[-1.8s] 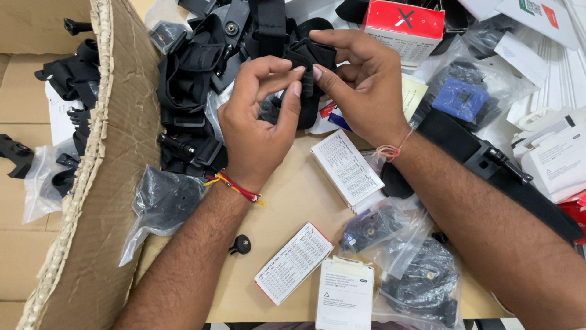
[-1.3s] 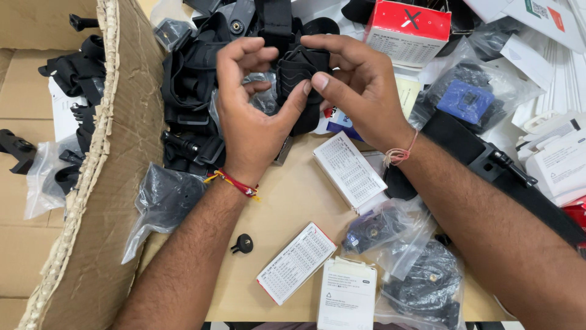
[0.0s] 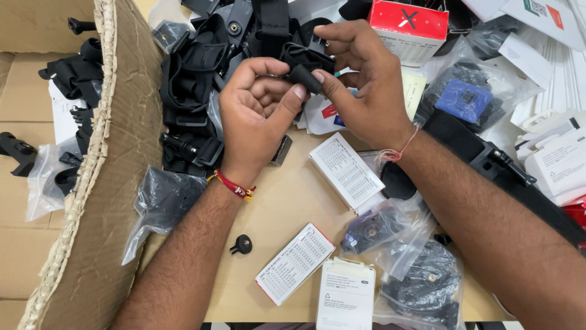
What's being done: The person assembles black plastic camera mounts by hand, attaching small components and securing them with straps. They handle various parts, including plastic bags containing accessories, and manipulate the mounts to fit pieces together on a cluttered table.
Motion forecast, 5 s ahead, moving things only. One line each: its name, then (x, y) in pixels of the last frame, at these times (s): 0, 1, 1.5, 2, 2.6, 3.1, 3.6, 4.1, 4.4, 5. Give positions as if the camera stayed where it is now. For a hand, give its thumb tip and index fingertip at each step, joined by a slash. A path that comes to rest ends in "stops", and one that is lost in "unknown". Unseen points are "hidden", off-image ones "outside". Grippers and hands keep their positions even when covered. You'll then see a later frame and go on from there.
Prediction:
black strap camera mount: (308, 64) (293, 55) (47, 60) (67, 91) (84, 117) stops
black head strap mount with thumbscrew: (190, 72) (190, 72) (190, 72) (190, 72) (190, 72) (197, 56) (203, 39) (290, 64) (292, 60) (276, 69)
left hand: (301, 88)/(285, 66) (262, 73)/(257, 60) (295, 90)/(288, 84) (302, 92)/(299, 85) (292, 89)/(285, 85) (242, 78)/(222, 42) (228, 71)/(210, 49) (293, 89)/(274, 61) (304, 95)/(293, 60) (271, 78)/(254, 46)
right hand: (315, 77)/(323, 34) (313, 66)/(318, 16) (93, 88)/(73, 23) (116, 128)/(106, 130) (270, 75)/(257, 72) (287, 102)/(286, 93) (286, 105)/(286, 100) (297, 77)/(302, 24) (324, 52)/(331, 21) (309, 93)/(297, 64)

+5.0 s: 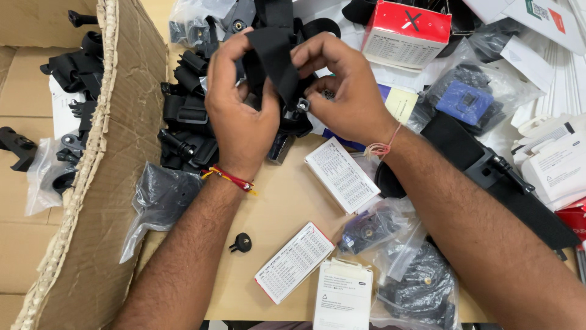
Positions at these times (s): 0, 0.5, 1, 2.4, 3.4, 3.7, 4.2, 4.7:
black head strap mount with thumbscrew: (277, 69) (290, 66) (285, 79) (282, 59) (285, 59) (280, 66) (294, 85) (293, 75)
left hand: (271, 79)/(255, 46) (260, 64)/(240, 43) (261, 70)/(265, 43) (283, 74)/(250, 44) (281, 75)/(240, 42) (264, 70)/(236, 39) (266, 70)/(271, 58) (299, 94)/(288, 57)
right hand: (309, 93)/(298, 64) (299, 64)/(305, 53) (298, 77)/(300, 73) (306, 79)/(317, 30) (313, 74)/(310, 46) (295, 89)/(299, 68) (304, 102)/(288, 84) (294, 91)/(316, 27)

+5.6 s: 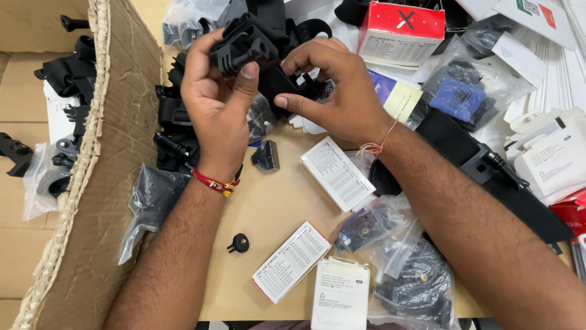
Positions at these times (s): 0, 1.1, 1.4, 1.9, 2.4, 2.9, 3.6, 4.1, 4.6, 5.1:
black head strap mount with thumbscrew: (249, 53) (303, 91) (305, 95) (288, 91) (305, 96) (303, 100) (289, 97) (286, 93) (279, 92) (279, 89)
left hand: (253, 67)/(232, 41) (279, 114)/(291, 86) (275, 116)/(294, 85) (276, 113)/(273, 87) (293, 115)/(288, 91) (293, 116)/(294, 94) (282, 109)/(269, 92) (281, 104)/(259, 87) (276, 101)/(264, 69) (276, 100)/(276, 65)
right hand: (277, 104)/(289, 73) (302, 71)/(313, 52) (299, 73)/(313, 58) (300, 78)/(286, 57) (301, 59)/(300, 57) (303, 89)/(289, 64) (293, 86)/(286, 69) (301, 83)/(289, 65) (294, 90)/(291, 81) (302, 91)/(295, 84)

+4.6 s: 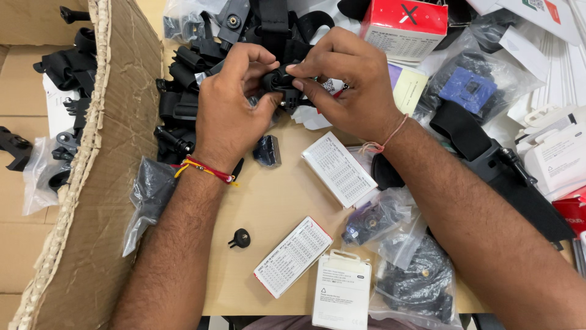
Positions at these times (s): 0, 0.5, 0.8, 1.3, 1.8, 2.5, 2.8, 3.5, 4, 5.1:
black head strap mount with thumbscrew: (282, 84) (282, 81) (286, 71) (282, 71) (286, 61) (0, 26) (27, 36) (77, 54) stops
black strap mount with buckle: (274, 26) (274, 26) (274, 26) (274, 26) (274, 26) (274, 26) (274, 26) (274, 26) (274, 26) (334, 41)
left hand: (278, 94)/(267, 60) (279, 93)/(279, 56) (282, 77)/(274, 52) (286, 75)/(267, 59) (275, 73)/(263, 43) (297, 105)/(295, 86) (299, 95)/(291, 76) (285, 91)/(285, 82) (252, 76)/(260, 64) (279, 92)/(264, 27)
right hand: (297, 82)/(295, 72) (305, 83)/(298, 75) (300, 93)/(283, 48) (295, 88)/(287, 39) (301, 72)/(295, 29) (68, 41)/(54, 2) unknown

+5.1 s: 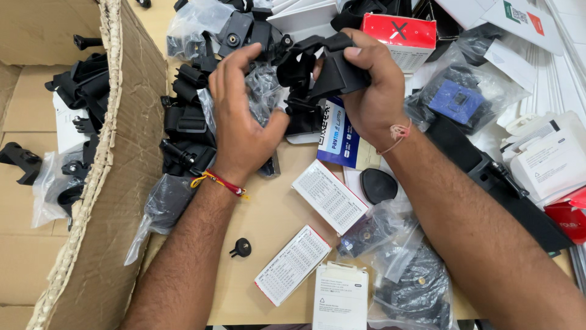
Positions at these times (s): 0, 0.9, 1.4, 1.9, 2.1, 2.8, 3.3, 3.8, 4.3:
black strap mount with buckle: (322, 69) (296, 70) (288, 72) (282, 75) (277, 77) (286, 69) (291, 70) (280, 80) (288, 75)
left hand: (276, 109)/(261, 52) (259, 99)/(247, 89) (272, 87)/(232, 62) (275, 93)/(250, 84) (272, 94)/(246, 87) (283, 97)/(244, 50) (268, 97)/(257, 60) (245, 76)/(229, 75) (268, 81)/(246, 59)
right hand: (349, 55)/(323, 48) (327, 41)/(320, 48) (310, 68)/(305, 54) (301, 71)/(297, 57) (297, 76)/(293, 62) (306, 67)/(311, 52) (303, 79)/(311, 47) (296, 97)/(309, 68) (306, 81)/(313, 55)

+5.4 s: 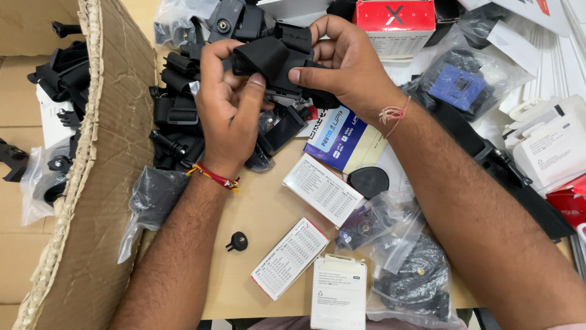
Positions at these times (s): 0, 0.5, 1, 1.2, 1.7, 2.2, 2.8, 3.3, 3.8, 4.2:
black strap mount with buckle: (282, 62) (292, 63) (289, 64) (286, 62) (255, 54) (255, 56) (272, 56) (272, 53) (289, 57) (303, 63)
left hand: (259, 71)/(245, 52) (271, 83)/(270, 73) (288, 79)/(262, 51) (286, 81)/(267, 54) (251, 66)/(210, 49) (261, 66)/(224, 59) (276, 82)/(259, 61) (270, 79)/(249, 56) (281, 89)/(259, 65) (281, 97)/(273, 74)
right hand: (293, 77)/(304, 46) (292, 79)/(304, 49) (293, 77)/(303, 46) (292, 75)/(301, 44) (301, 61)/(303, 50) (284, 88)/(291, 78) (284, 88)/(283, 75) (292, 78)/(280, 66) (318, 30)/(300, 19) (333, 24)/(302, 8)

